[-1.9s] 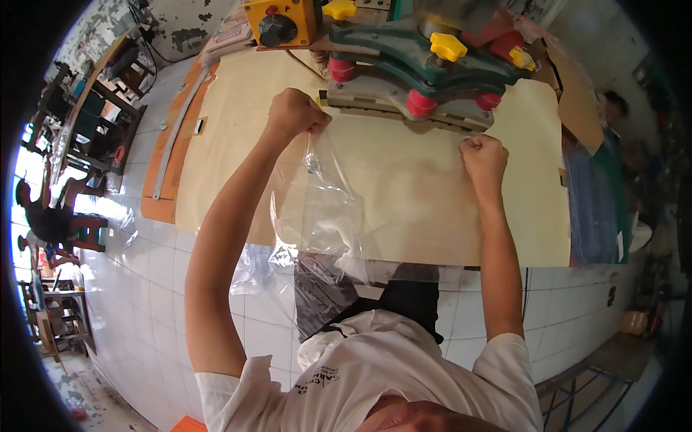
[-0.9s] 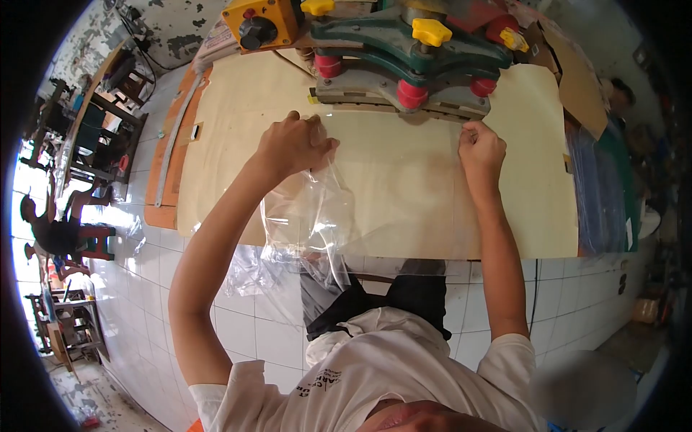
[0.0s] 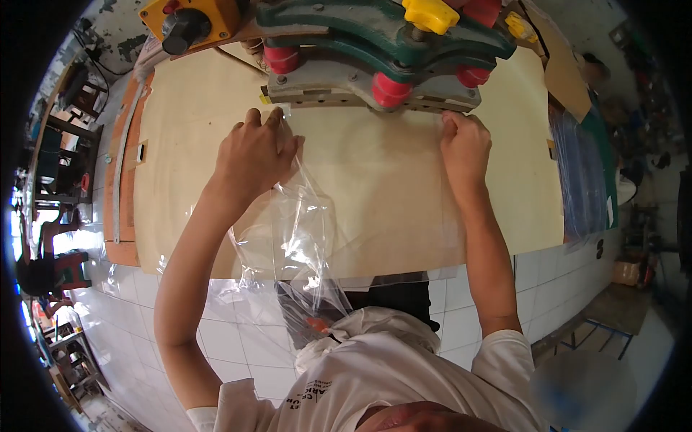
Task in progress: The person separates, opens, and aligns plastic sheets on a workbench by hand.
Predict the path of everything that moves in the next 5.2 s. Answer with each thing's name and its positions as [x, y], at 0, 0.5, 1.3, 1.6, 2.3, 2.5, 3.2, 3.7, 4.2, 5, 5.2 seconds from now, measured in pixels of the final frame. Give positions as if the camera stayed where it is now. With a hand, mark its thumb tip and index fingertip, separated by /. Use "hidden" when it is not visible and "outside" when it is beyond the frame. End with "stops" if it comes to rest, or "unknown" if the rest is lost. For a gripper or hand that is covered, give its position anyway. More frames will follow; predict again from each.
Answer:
right hand: [451, 121]/[448, 113] [449, 120]/[448, 114] [451, 119]/[448, 113] [452, 120]/[448, 114] [455, 119]/[468, 119] stops

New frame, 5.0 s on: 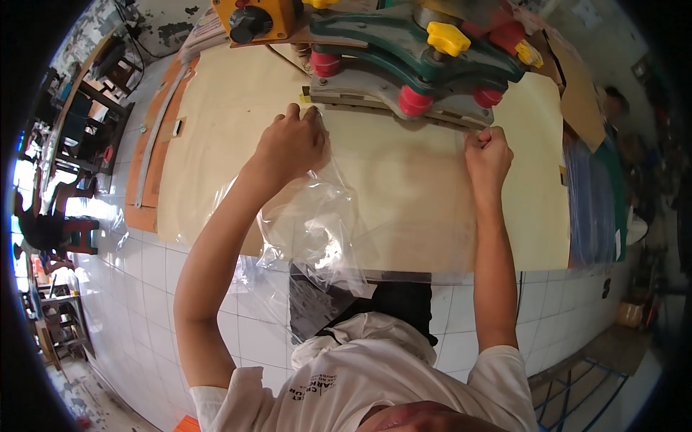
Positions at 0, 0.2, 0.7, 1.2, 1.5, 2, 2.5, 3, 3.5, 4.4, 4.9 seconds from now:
clear plastic sheet bag: [363, 205] [365, 206] [364, 207] [365, 207] [363, 203] [362, 204] [360, 203] [361, 202] [362, 201] [353, 193] [353, 193]
left hand: [317, 135]/[314, 117] [315, 133]/[310, 114] [315, 132]/[307, 114] [316, 133]/[309, 114] [318, 132]/[314, 112] [313, 133]/[309, 118] [314, 133]/[312, 113] [315, 134]/[313, 112] [309, 136]/[296, 119] [189, 162]/[190, 158] [189, 165]/[192, 163]
right hand: [470, 135]/[481, 138] [471, 134]/[480, 139] [471, 135]/[480, 140] [472, 135]/[480, 139] [473, 136]/[482, 140] [473, 137]/[480, 140] [472, 137]/[481, 141] [474, 136]/[481, 141] [479, 135]/[488, 148] [544, 217]/[543, 226] [545, 218]/[543, 226]

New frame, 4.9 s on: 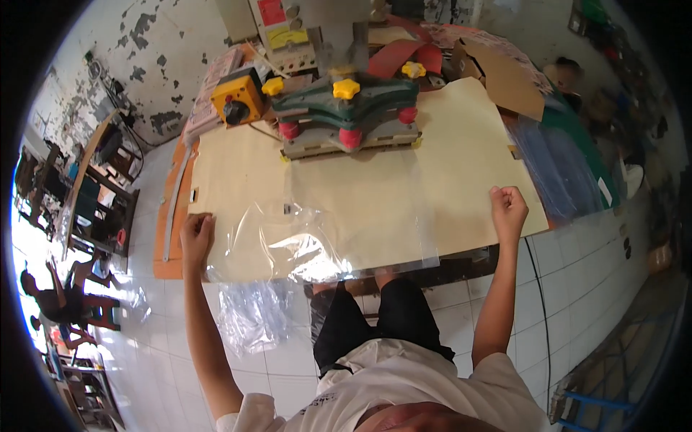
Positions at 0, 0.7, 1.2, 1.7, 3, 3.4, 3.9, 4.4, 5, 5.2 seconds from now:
clear plastic sheet bag: [335, 219] [335, 219] [335, 219] [335, 219] [335, 219] [335, 219] [335, 219] [338, 225] [330, 233] [327, 242]
right hand: [495, 188]/[498, 196] [494, 187]/[497, 196] [494, 187]/[497, 196] [493, 187]/[497, 195] [487, 192]/[497, 188] [488, 192]/[497, 189] [476, 189]/[483, 186] [407, 156]/[420, 163] [392, 166]/[400, 166] [383, 184]/[389, 184]

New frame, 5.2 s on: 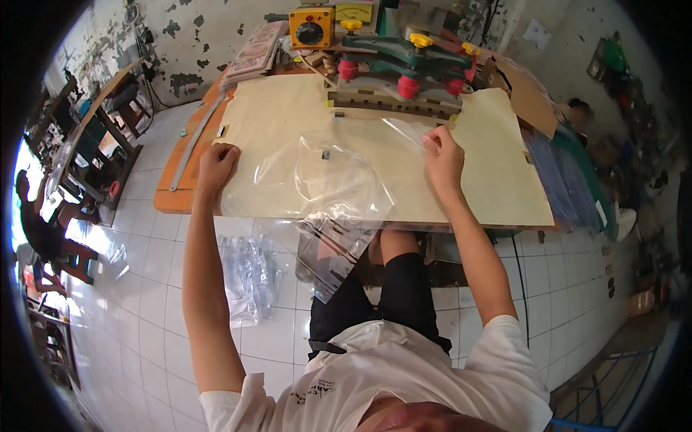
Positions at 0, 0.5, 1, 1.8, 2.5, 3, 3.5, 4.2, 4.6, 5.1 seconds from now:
clear plastic sheet bag: [359, 190] [384, 199] [415, 183] [397, 214] [395, 221] [395, 222] [396, 222] [396, 222] [397, 221] [405, 203]
left hand: [236, 150]/[234, 150] [237, 149]/[234, 152] [328, 108]/[324, 112] [395, 139]/[390, 145] [396, 131]/[394, 137] [391, 129]/[395, 140] [392, 129]/[395, 139] [394, 126]/[397, 137] [394, 126]/[397, 137] [394, 135]/[391, 139]
right hand: [427, 139]/[432, 141] [472, 129]/[470, 127] [457, 92]/[449, 101] [416, 131]/[415, 141] [412, 140]/[412, 148] unknown

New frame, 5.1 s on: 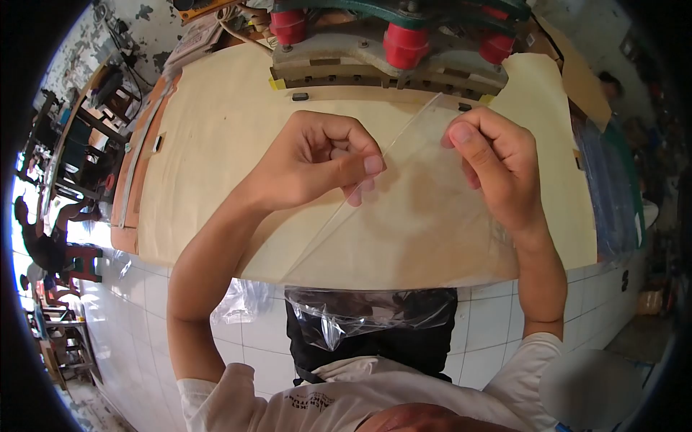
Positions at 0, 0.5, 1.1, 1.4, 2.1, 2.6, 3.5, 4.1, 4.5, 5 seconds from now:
clear plastic sheet bag: [405, 235] [412, 225] [413, 226] [423, 225] [434, 224] [443, 215] stops
left hand: [374, 164]/[369, 171] [367, 168]/[361, 173] [357, 174]/[345, 181] [333, 180]/[309, 199] [330, 164]/[296, 190] [286, 131]/[299, 135] [279, 136]/[297, 146] [275, 142]/[304, 151] stops
right hand: [456, 129]/[448, 148] [490, 107]/[478, 130] [525, 88]/[508, 108] [560, 77]/[540, 88] [573, 77]/[552, 86] [603, 84]/[587, 85] [597, 79]/[580, 84] stops

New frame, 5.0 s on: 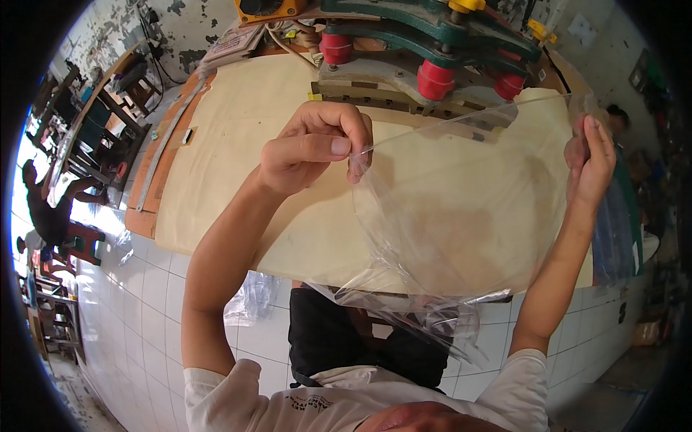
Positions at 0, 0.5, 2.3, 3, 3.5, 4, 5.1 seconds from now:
clear plastic sheet bag: [456, 225] [456, 226] [448, 227] [449, 226] [450, 225] [458, 223] [440, 228]
left hand: [335, 147]/[354, 158] [338, 148]/[349, 160] [390, 132]/[364, 162] [393, 138]/[375, 158] [388, 140]/[376, 158] [374, 123]/[371, 149] [392, 166]/[384, 176]
right hand: [591, 117]/[576, 120] [590, 116]/[575, 119] [566, 114]/[551, 121] [572, 115]/[556, 120] [577, 115]/[561, 120] [586, 116]/[571, 120] [547, 118]/[534, 130]

